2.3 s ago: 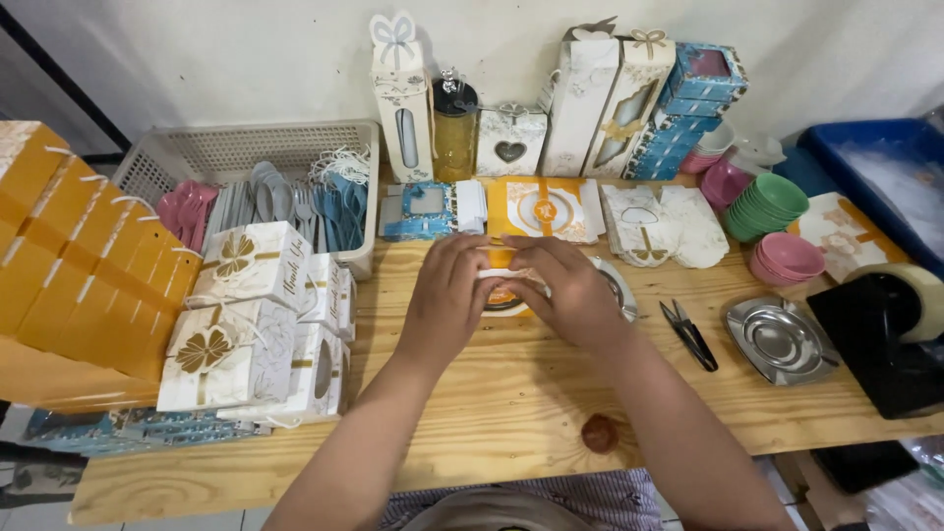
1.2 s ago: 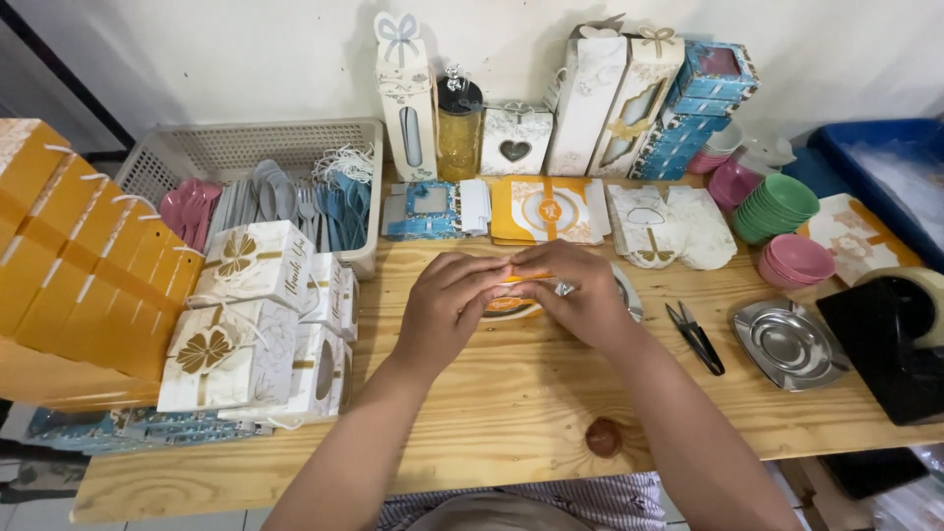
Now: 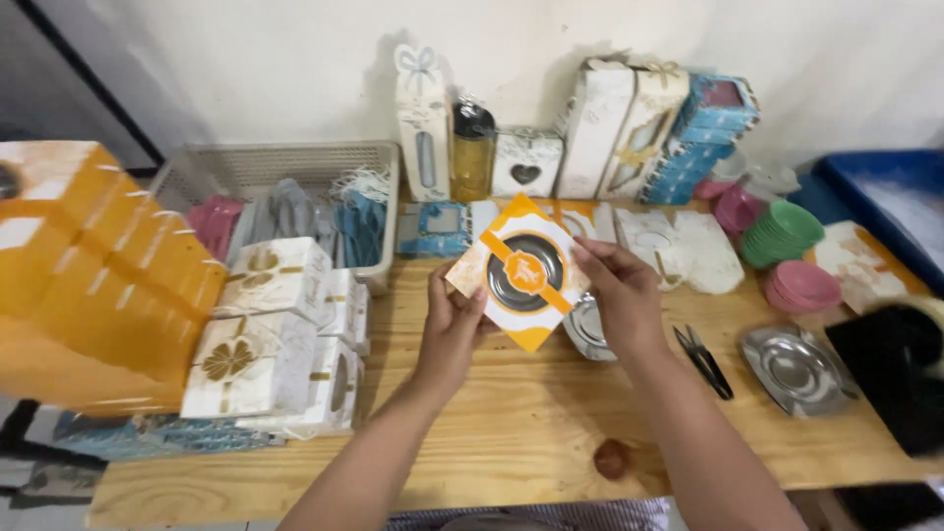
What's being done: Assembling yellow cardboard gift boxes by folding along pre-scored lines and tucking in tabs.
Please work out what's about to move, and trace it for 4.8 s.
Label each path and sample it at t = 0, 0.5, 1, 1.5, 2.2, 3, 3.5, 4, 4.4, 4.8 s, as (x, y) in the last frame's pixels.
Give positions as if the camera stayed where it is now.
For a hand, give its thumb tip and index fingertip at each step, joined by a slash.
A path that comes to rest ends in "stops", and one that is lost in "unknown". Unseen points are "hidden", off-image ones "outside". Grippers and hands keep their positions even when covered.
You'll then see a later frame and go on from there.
yellow window gift box with metal ashtray inside: (525, 273) (440, 377) outside outside (52, 181) (39, 184) (31, 165) stops
left hand: (478, 288)/(459, 261) (336, 432)/(308, 342) outside outside outside outside outside (489, 492)/(462, 501) (532, 377)/(541, 333) (537, 313)/(530, 283)
right hand: (572, 250)/(574, 241) (544, 380)/(499, 276) outside/(48, 109) outside/(15, 90) outside/(55, 113) outside/(46, 150) outside (639, 333)/(626, 316) (571, 278)/(561, 249) (559, 270)/(558, 236)

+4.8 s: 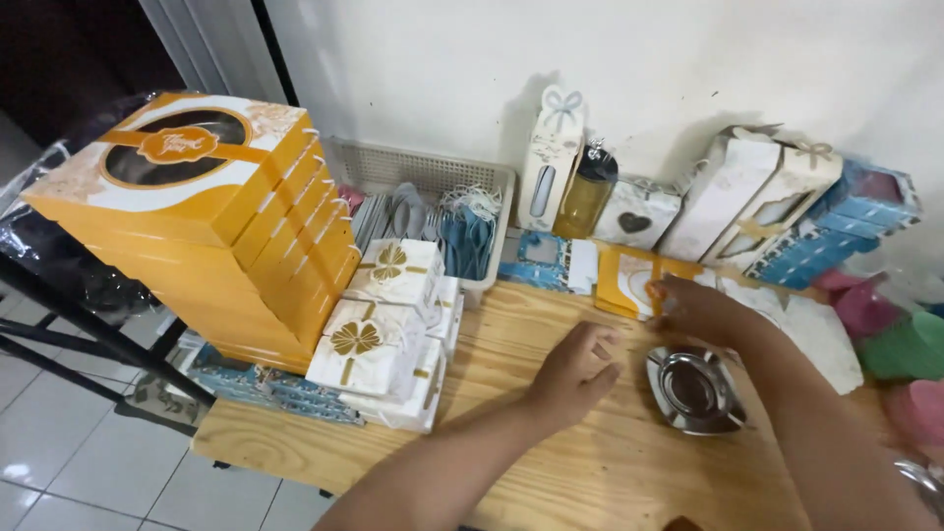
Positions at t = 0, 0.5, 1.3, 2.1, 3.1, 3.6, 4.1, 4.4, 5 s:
yellow and white cardboard gift box blank: (642, 283) (652, 289) (651, 334) (655, 337) (664, 369) (652, 374) (657, 385) (658, 395) (639, 406)
left hand: (619, 366)/(617, 333) (616, 359)/(601, 314) (616, 328)/(567, 269) (570, 302)/(572, 287) (567, 317)/(575, 299) (566, 318)/(571, 307) (568, 303)/(571, 308) (578, 304)/(577, 277) (562, 309)/(569, 292)
right hand: (642, 324)/(645, 289) (723, 281)/(720, 255) (621, 341)/(665, 296) (667, 320)/(647, 308) (674, 330)/(675, 295) (670, 330)/(658, 317) (658, 332)/(660, 322) (656, 336)/(653, 336) (631, 348)/(636, 339)

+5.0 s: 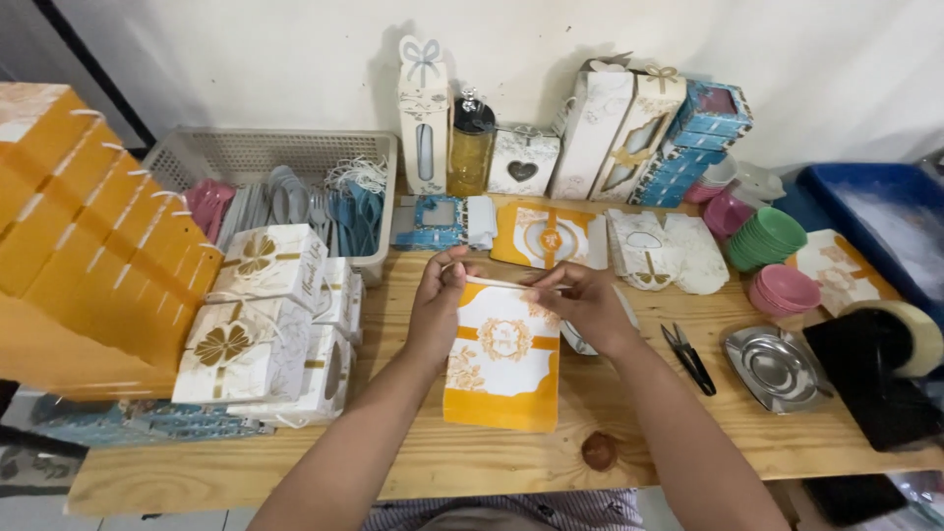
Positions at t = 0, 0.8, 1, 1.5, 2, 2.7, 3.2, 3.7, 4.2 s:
yellow and white cardboard gift box blank: (503, 348) (503, 286) (499, 284) (505, 283) (517, 289) (511, 287) (499, 284) (502, 286) (488, 285)
left hand: (456, 270)/(462, 252) (528, 328)/(499, 261) (522, 319)/(510, 269) (521, 316)/(512, 280) (523, 325)/(538, 293) (526, 326)/(546, 301) (521, 322)/(528, 286) (524, 327)/(525, 289) (521, 319)/(506, 278)
right hand: (527, 295)/(532, 286) (539, 303)/(547, 300) (542, 301)/(556, 296) (535, 297)/(537, 274) (561, 290)/(552, 269) (542, 295)/(548, 276) (540, 299)/(524, 265) (543, 308)/(535, 280) (536, 312)/(518, 276)

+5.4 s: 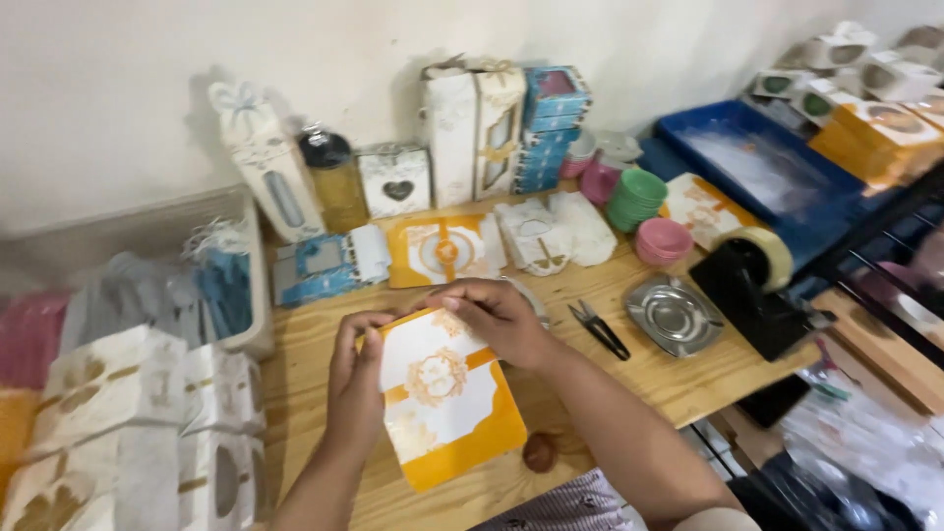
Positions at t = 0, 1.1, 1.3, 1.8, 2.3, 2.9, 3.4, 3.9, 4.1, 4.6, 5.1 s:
yellow and white cardboard gift box blank: (443, 391) (438, 365) (443, 363) (465, 363) (435, 320) (410, 309) (355, 288) (347, 323) (335, 257) (341, 277) (348, 296)
white handle string: hidden hidden hidden hidden hidden hidden hidden hidden hidden (204, 213) (153, 105)
left hand: (373, 332)/(388, 327) (350, 321)/(375, 302) (359, 324)/(382, 307) (375, 325)/(392, 315) (369, 324)/(384, 314) (363, 319)/(366, 296) (354, 321)/(324, 303) (360, 332)/(335, 300) (330, 324)/(309, 294) (307, 322)/(315, 297) (340, 321)/(342, 311)
right hand: (446, 300)/(423, 306) (450, 282)/(443, 276) (452, 280)/(446, 276) (448, 290)/(444, 293) (462, 320)/(433, 261) (458, 287)/(448, 274) (427, 305)/(420, 287) (183, 241)/(187, 245) (224, 231)/(239, 238) (212, 190)/(226, 202) (127, 65)/(128, 64)

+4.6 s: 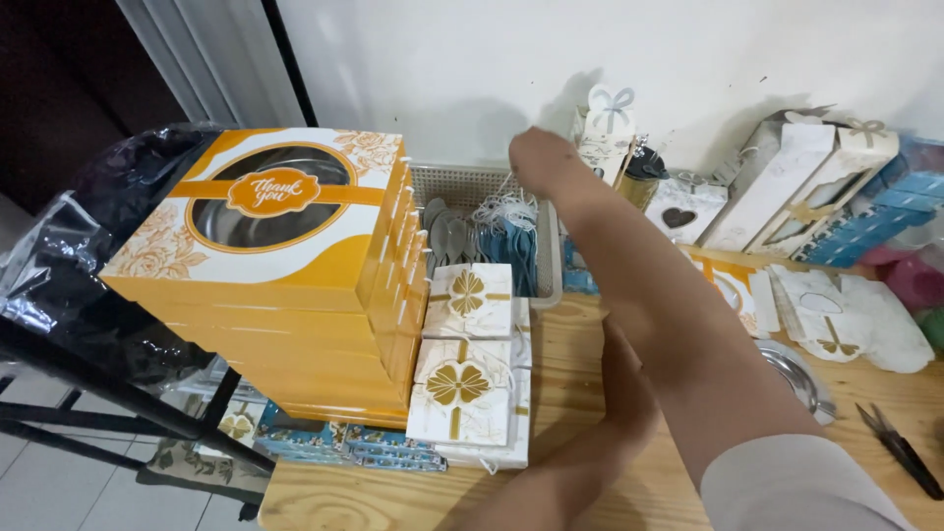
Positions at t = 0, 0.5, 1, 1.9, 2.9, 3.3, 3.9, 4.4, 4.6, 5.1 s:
yellow and white cardboard gift box blank: (662, 285) (658, 305) (690, 313) (708, 326) stops
white handle string: (509, 186) (631, 92) (786, 383) (726, 421) (717, 421) (718, 422) (730, 424) stops
left hand: (635, 317)/(624, 295) (650, 327)/(638, 316) (681, 344)/(652, 303) (690, 368)/(713, 329) (689, 372)/(723, 336) (690, 371)/(725, 337) (692, 370)/(727, 338) (683, 373)/(721, 334) (685, 372)/(723, 334) (693, 370)/(730, 336)
right hand: (523, 169)/(529, 182) (639, 55)/(632, 54) (829, 323)/(798, 302) (732, 373)/(732, 366) (733, 380)/(724, 364) (733, 383)/(719, 365) (743, 378)/(730, 383) (740, 383)/(735, 370) (738, 384)/(737, 374) (738, 388)/(738, 377)

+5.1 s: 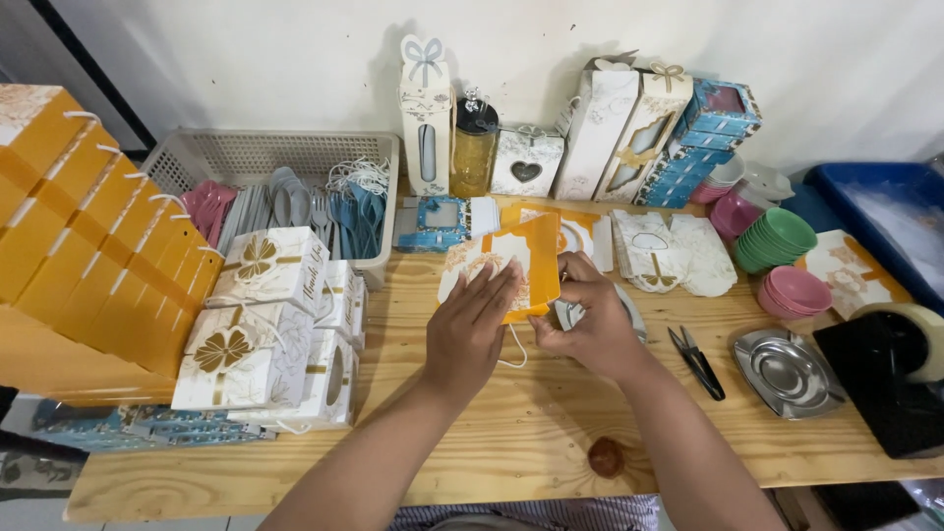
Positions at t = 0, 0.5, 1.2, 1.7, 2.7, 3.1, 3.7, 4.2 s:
yellow and white cardboard gift box blank: (507, 267) (508, 266) (508, 267) (509, 268) (505, 267) (507, 267) (499, 267) (484, 265)
left hand: (506, 310)/(523, 274) (505, 311)/(526, 277) (507, 309)/(525, 276) (506, 311)/(526, 277) (503, 309)/(521, 274) (507, 307)/(522, 273) (498, 305)/(515, 268) (491, 300)/(504, 264)
right hand: (528, 321)/(526, 310) (528, 322)/(527, 310) (526, 322)/(524, 310) (529, 326)/(523, 311) (520, 323)/(518, 305) (515, 322)/(502, 284) (516, 313)/(517, 295) (518, 303)/(537, 288)

